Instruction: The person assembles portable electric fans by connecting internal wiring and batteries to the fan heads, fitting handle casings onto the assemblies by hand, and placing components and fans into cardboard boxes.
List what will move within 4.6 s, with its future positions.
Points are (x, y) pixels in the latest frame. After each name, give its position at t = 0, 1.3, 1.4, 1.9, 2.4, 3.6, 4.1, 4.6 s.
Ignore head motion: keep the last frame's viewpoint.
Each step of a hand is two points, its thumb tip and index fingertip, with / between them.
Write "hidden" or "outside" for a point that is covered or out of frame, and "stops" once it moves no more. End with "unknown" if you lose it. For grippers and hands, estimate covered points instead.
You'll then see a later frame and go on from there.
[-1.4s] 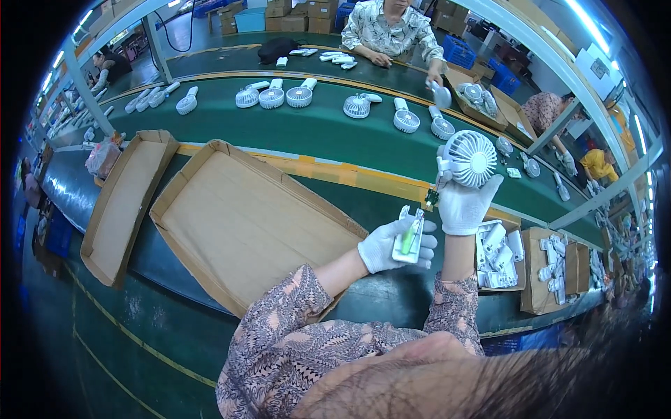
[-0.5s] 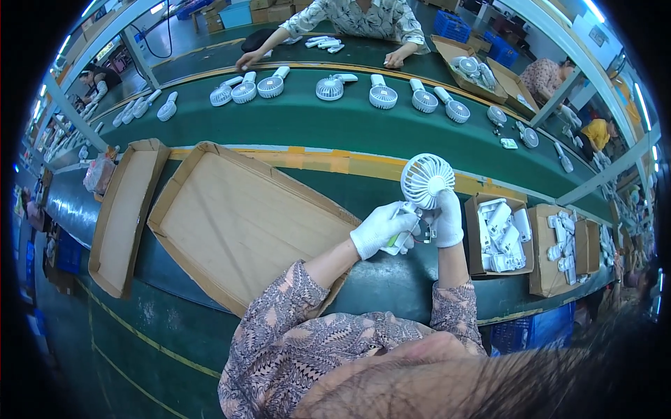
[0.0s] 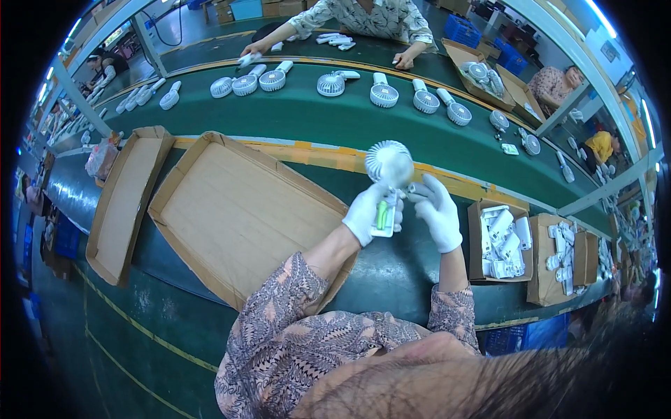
white handheld fan with green battery: (389, 170) (405, 178) (405, 179) (402, 181) (411, 206) (398, 203) stops
white plastic handle cover: hidden hidden hidden hidden hidden (437, 225) (441, 231) (410, 235)
left hand: (384, 178)/(397, 194) (410, 205)/(414, 202) (407, 196)/(415, 199) (397, 186)/(410, 203) (411, 219)/(420, 227) (411, 219)/(416, 222) (406, 213)/(413, 218) (400, 205)/(414, 214)
right hand: (420, 201)/(424, 178) (420, 206)/(420, 193) (419, 206)/(418, 194) (409, 212)/(403, 202) (429, 220)/(436, 203) (444, 233)/(453, 212) (439, 245)/(451, 228) (406, 244)/(418, 231)

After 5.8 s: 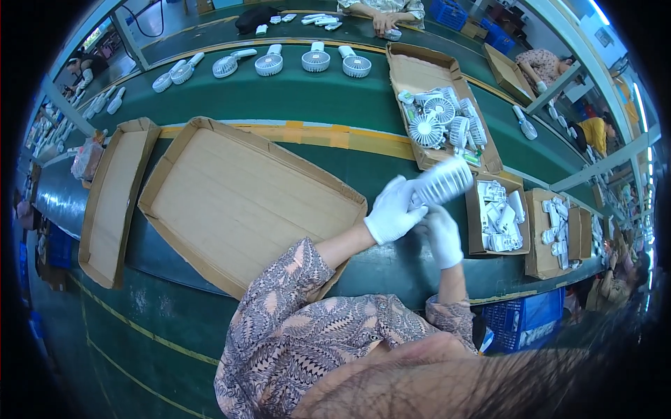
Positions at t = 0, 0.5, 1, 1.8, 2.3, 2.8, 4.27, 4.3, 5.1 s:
white handheld fan with green battery: (442, 182) (486, 183) (498, 130) (514, 131) stops
white plastic handle cover: (417, 201) (469, 145) (493, 113) (507, 115) stops
large empty cardboard tray: (247, 205) (247, 205) (247, 205) (263, 221) (266, 224) (272, 156) (483, 71) stops
cardboard tray of fan parts: (440, 110) (440, 110) (440, 110) (446, 116) (440, 164) (451, 224) (354, 185) (354, 183) (361, 180)
left hand: (421, 209)/(420, 189) (411, 195)/(418, 170) (399, 189)/(398, 172) (224, 271)/(190, 276) (225, 289)/(216, 278) (210, 246)/(195, 221) (518, 123)/(516, 124) (527, 143)/(527, 143) (534, 333)/(553, 344)
right hand: (430, 213)/(421, 206) (499, 188)/(487, 186) (496, 141)/(505, 131) (414, 175)/(419, 168) (412, 236)/(418, 232) (422, 288)/(418, 278) (404, 286)/(397, 281) (404, 287)/(397, 282) (408, 292)/(406, 286)

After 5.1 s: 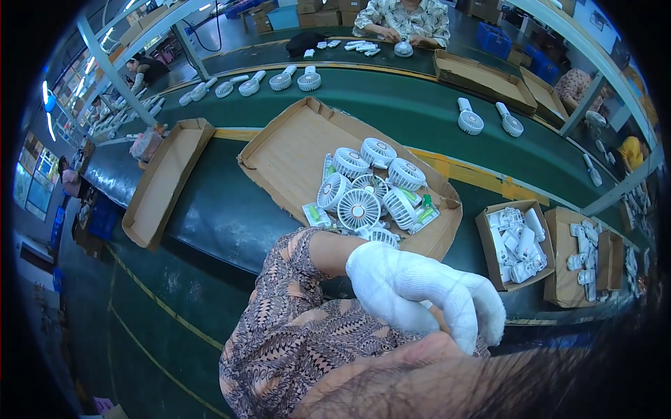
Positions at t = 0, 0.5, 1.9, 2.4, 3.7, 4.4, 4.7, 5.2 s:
cardboard tray of fan parts: (351, 183) (346, 187) (285, 186) stops
white handheld fan with green battery: (382, 239) (382, 239) (382, 239) (450, 195) (455, 177) (470, 170) (428, 180) (436, 171)
left hand: (437, 334)/(458, 357) (441, 196)/(447, 180) (360, 136)/(355, 113) (448, 183)/(447, 142) (447, 249)/(444, 258) (427, 193)/(436, 207) (417, 189)/(426, 188) (429, 206)/(436, 201)
right hand: (386, 299)/(385, 292) (386, 294)/(388, 284) (351, 252)/(345, 239) (445, 202)/(460, 173) (461, 183)/(470, 156) (486, 177)/(478, 154) (443, 184)/(445, 160) (445, 175)/(440, 167)

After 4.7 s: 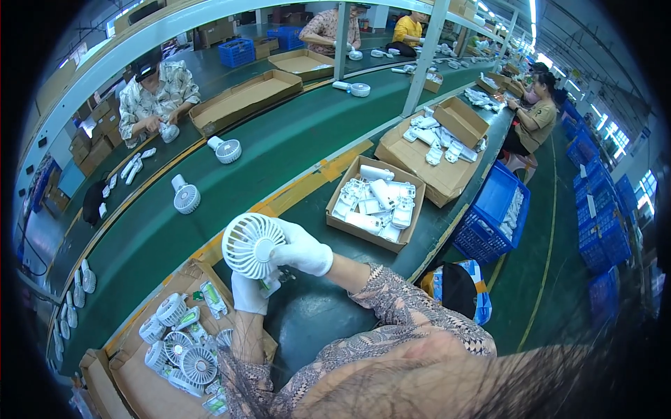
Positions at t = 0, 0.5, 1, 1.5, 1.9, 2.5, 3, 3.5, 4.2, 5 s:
white handheld fan with green battery: (255, 247) (254, 232) (230, 238) (258, 234) (240, 236) (245, 238) (244, 237) (245, 236) (257, 243) (248, 237)
left hand: (255, 261)/(260, 252) (276, 265)/(276, 255) (236, 253)/(255, 252) (261, 255)/(275, 257) (250, 254)/(260, 248) (256, 257)/(266, 251) (247, 248)/(266, 245) (247, 245)/(269, 245) (252, 249)/(276, 253) (240, 244)/(271, 249)
right hand: (267, 253)/(250, 229) (262, 232)/(253, 229) (260, 238)/(256, 232) (270, 259)/(255, 258) (270, 269)/(257, 264) (265, 257)/(253, 251) (272, 245)/(263, 238) (272, 254)/(259, 250) (277, 263)/(268, 260) (273, 251)/(262, 246)

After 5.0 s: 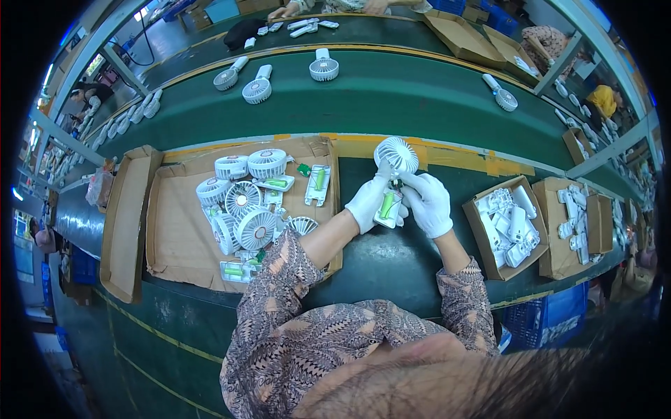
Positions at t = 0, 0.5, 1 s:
left hand: (383, 160)/(404, 185) (389, 163)/(406, 184) (394, 178)/(403, 185)
right hand: (406, 190)/(402, 177) (403, 193)/(398, 184) (439, 185)/(444, 168)

